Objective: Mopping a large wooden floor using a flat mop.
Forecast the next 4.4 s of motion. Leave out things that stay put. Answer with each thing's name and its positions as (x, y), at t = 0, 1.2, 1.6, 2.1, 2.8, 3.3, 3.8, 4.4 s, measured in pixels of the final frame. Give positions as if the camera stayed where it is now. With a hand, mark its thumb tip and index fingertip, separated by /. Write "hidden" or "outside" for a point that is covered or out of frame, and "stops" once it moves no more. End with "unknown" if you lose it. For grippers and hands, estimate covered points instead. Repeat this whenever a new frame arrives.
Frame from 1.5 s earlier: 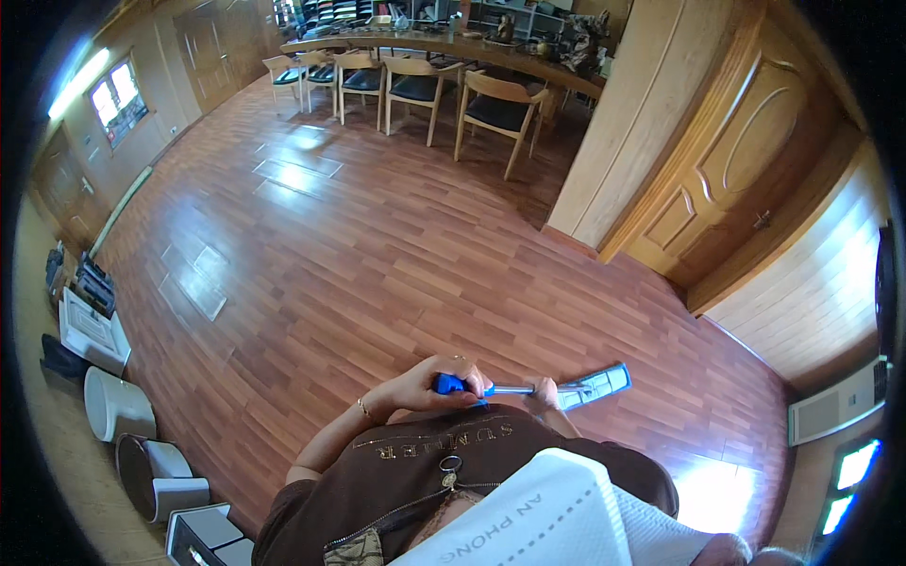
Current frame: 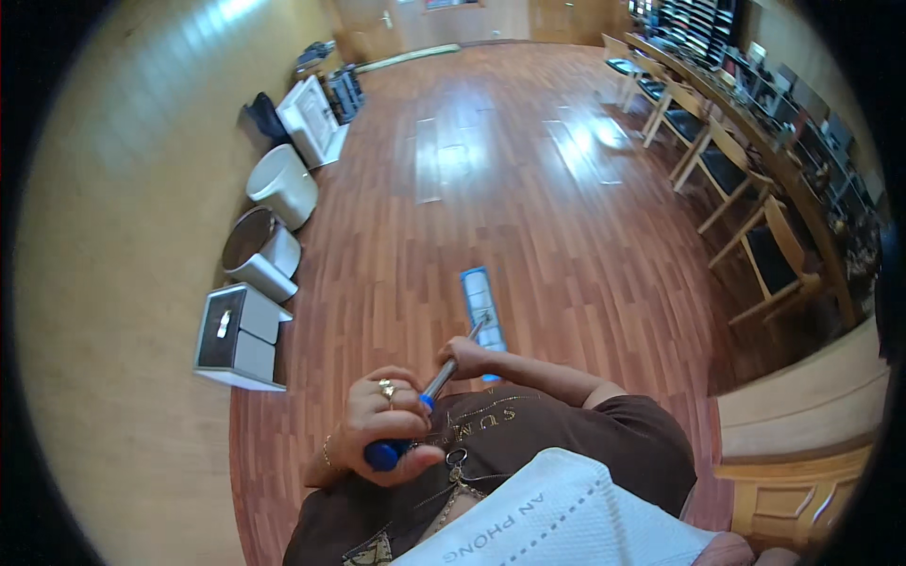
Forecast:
blue flat mop with metal handle: (469, 337) (459, 310) (549, 291) (617, 338) (580, 463) (594, 506) (599, 545) outside
left hand: (444, 457)/(422, 436) (435, 419)/(420, 410) (494, 376)/(487, 367) (522, 384)/(524, 375) (521, 444)/(527, 441) (511, 465)/(516, 460) (473, 546)/(516, 538) outside
right hand: (446, 376)/(450, 370) (440, 343)/(442, 341) (512, 322)/(518, 317) (574, 351)/(580, 349) (579, 462)/(581, 466) (560, 479)/(568, 479) (562, 483)/(568, 490) outside

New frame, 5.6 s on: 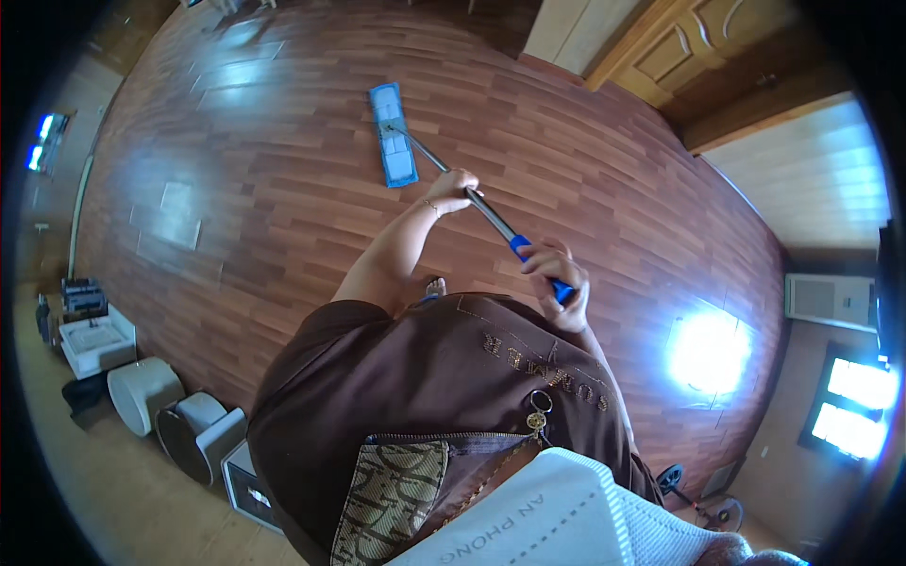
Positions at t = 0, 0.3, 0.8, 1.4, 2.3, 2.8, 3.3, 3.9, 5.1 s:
blue flat mop with metal handle: (440, 166) (371, 190) (359, 225) (528, 309) (532, 385) (423, 320) (319, 291) (317, 327) (481, 482)
left hand: (484, 197)/(467, 195) (413, 205)/(396, 208) (403, 237)/(389, 242) (521, 332)/(527, 325) (537, 425)/(539, 414) (484, 332)/(466, 328) (373, 280)/(356, 286) (370, 315)/(357, 318) (493, 496)/(496, 485)
right hand: (538, 281)/(538, 280) (459, 293)/(465, 292) (474, 314)/(481, 317) (560, 498)/(568, 499) outside (518, 553)/(532, 519) (400, 429)/(404, 424) (401, 469)/(409, 469) outside

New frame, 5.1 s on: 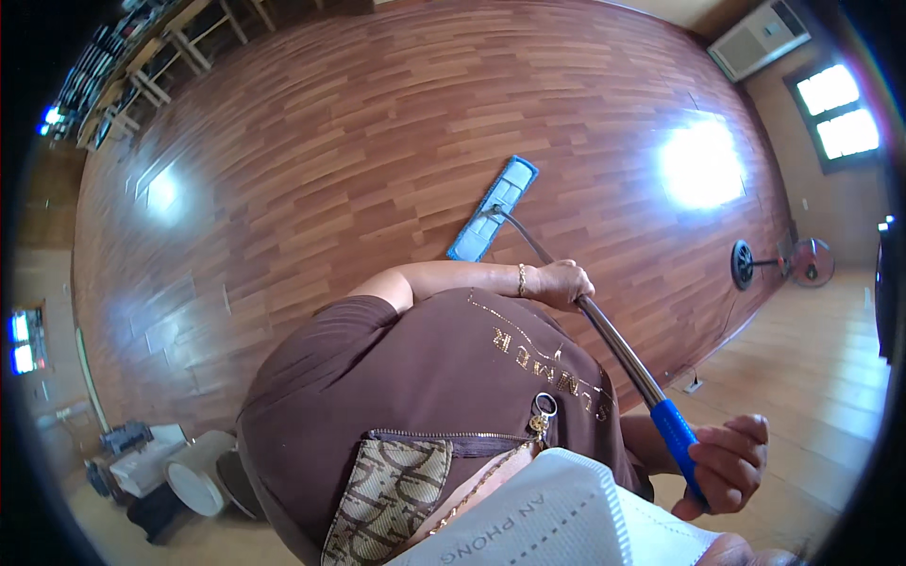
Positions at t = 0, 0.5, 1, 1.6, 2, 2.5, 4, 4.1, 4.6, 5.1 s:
blue flat mop with metal handle: (546, 259) (435, 267) (316, 308) (361, 345) (432, 294) (540, 274) (565, 290) (583, 298) (630, 340) (642, 277)
left hand: (581, 314)/(576, 303) (508, 269)/(489, 271) (366, 275)/(359, 289) (401, 302)/(396, 315) (479, 261)/(464, 274) (558, 262)/(540, 269) (548, 417)/(545, 390) (579, 403)/(574, 381) (655, 352)/(650, 345) (700, 307)/(695, 299)
right hand: (666, 532)/(706, 474) (692, 421)/(684, 371) (461, 343)/(451, 334) (532, 347)/(529, 342) (634, 426)/(641, 384) (686, 478)/(648, 444) (521, 276)/(530, 273) (545, 286)/(548, 281) (602, 326)/(606, 329) (622, 285)/(621, 278)

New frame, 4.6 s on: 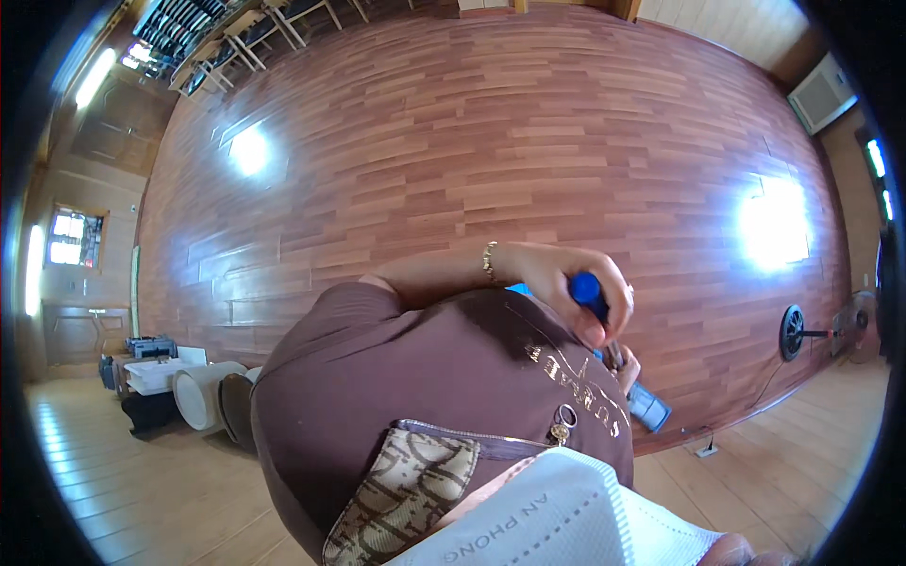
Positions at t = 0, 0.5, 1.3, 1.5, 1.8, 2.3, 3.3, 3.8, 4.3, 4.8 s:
blue flat mop with metal handle: (617, 362) (643, 289) (529, 173) (519, 187) (543, 188) (661, 206) (710, 234) (663, 189) (581, 161) (578, 135)
left hand: (596, 349)/(597, 342) (661, 297)/(656, 285) (606, 337)/(588, 313) (647, 317)/(632, 300) (688, 315)/(669, 293) (744, 290)/(722, 275) (735, 245)/(731, 239) (719, 235)/(721, 234) (668, 223)/(673, 211) (646, 191)/(650, 185)
right hand: (609, 351)/(613, 357) (641, 311)/(641, 304) (510, 242)/(512, 231) (506, 248)/(507, 237) (523, 248)/(520, 238) (616, 222)/(623, 216) (682, 245)/(689, 246) (621, 202)/(630, 193) (541, 187)/(545, 182) (543, 157)/(549, 151)

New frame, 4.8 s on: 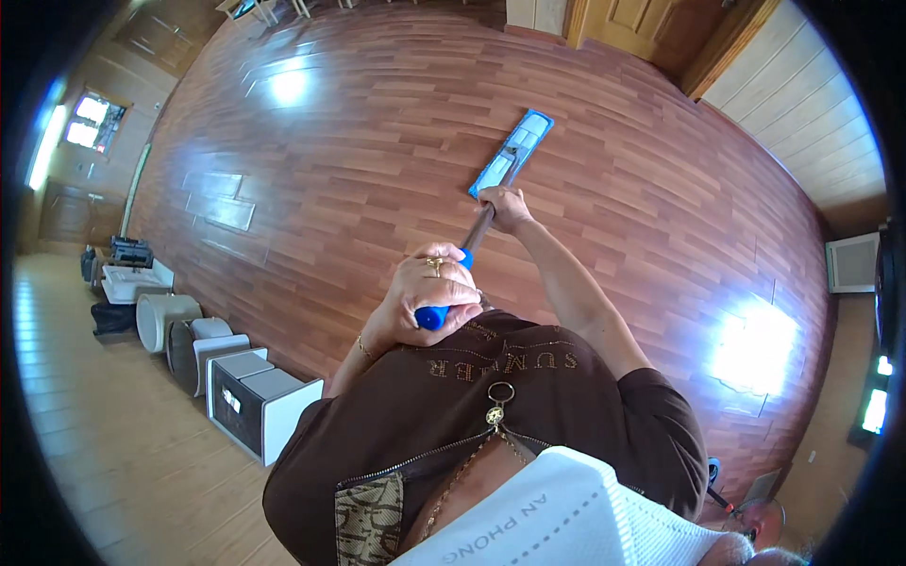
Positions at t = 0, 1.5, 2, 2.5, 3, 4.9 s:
blue flat mop with metal handle: (490, 209) (610, 179) (539, 116) (461, 152) (476, 207) (573, 264)
left hand: (475, 309)/(474, 306) (586, 187)/(584, 179) (563, 148)/(554, 137) (541, 163)/(529, 155) (609, 279)/(587, 262) (549, 325)/(546, 317)
right hand: (476, 213)/(487, 209) (603, 192)/(609, 191) (521, 137)/(522, 122) (442, 186)/(442, 174) (457, 247)/(461, 236) (558, 260)/(558, 247)

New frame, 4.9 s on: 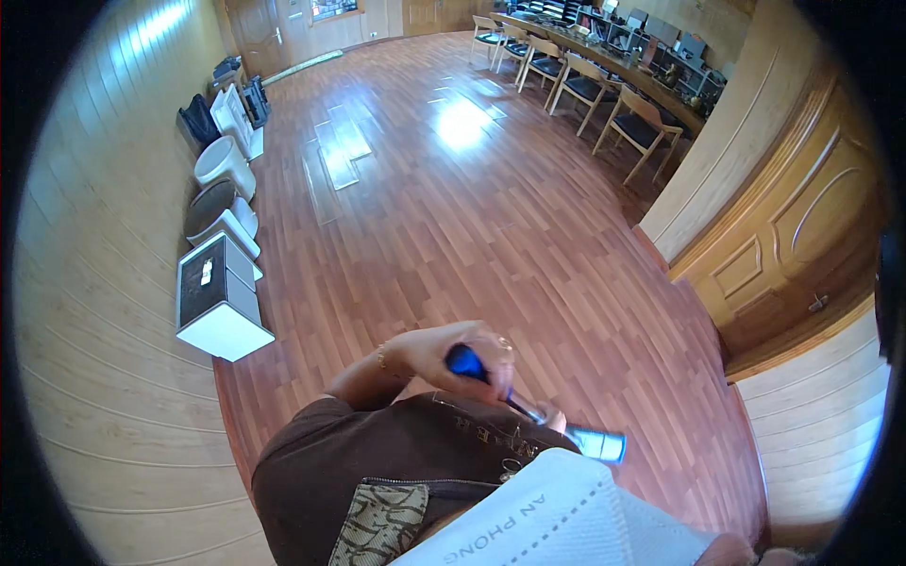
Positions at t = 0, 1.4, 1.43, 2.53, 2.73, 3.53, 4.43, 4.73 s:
blue flat mop with metal handle: (538, 417) (622, 451) (627, 460) (487, 531) (505, 540) outside outside outside
left hand: (493, 406)/(497, 401) (540, 426)/(559, 415) (549, 428)/(576, 415) (606, 506)/(598, 510) (613, 535)/(602, 538) outside outside outside
right hand: (526, 418)/(535, 409) (555, 420)/(560, 415) (562, 425)/(567, 420) (470, 514)/(461, 517) (469, 521)/(463, 527) outside outside unknown

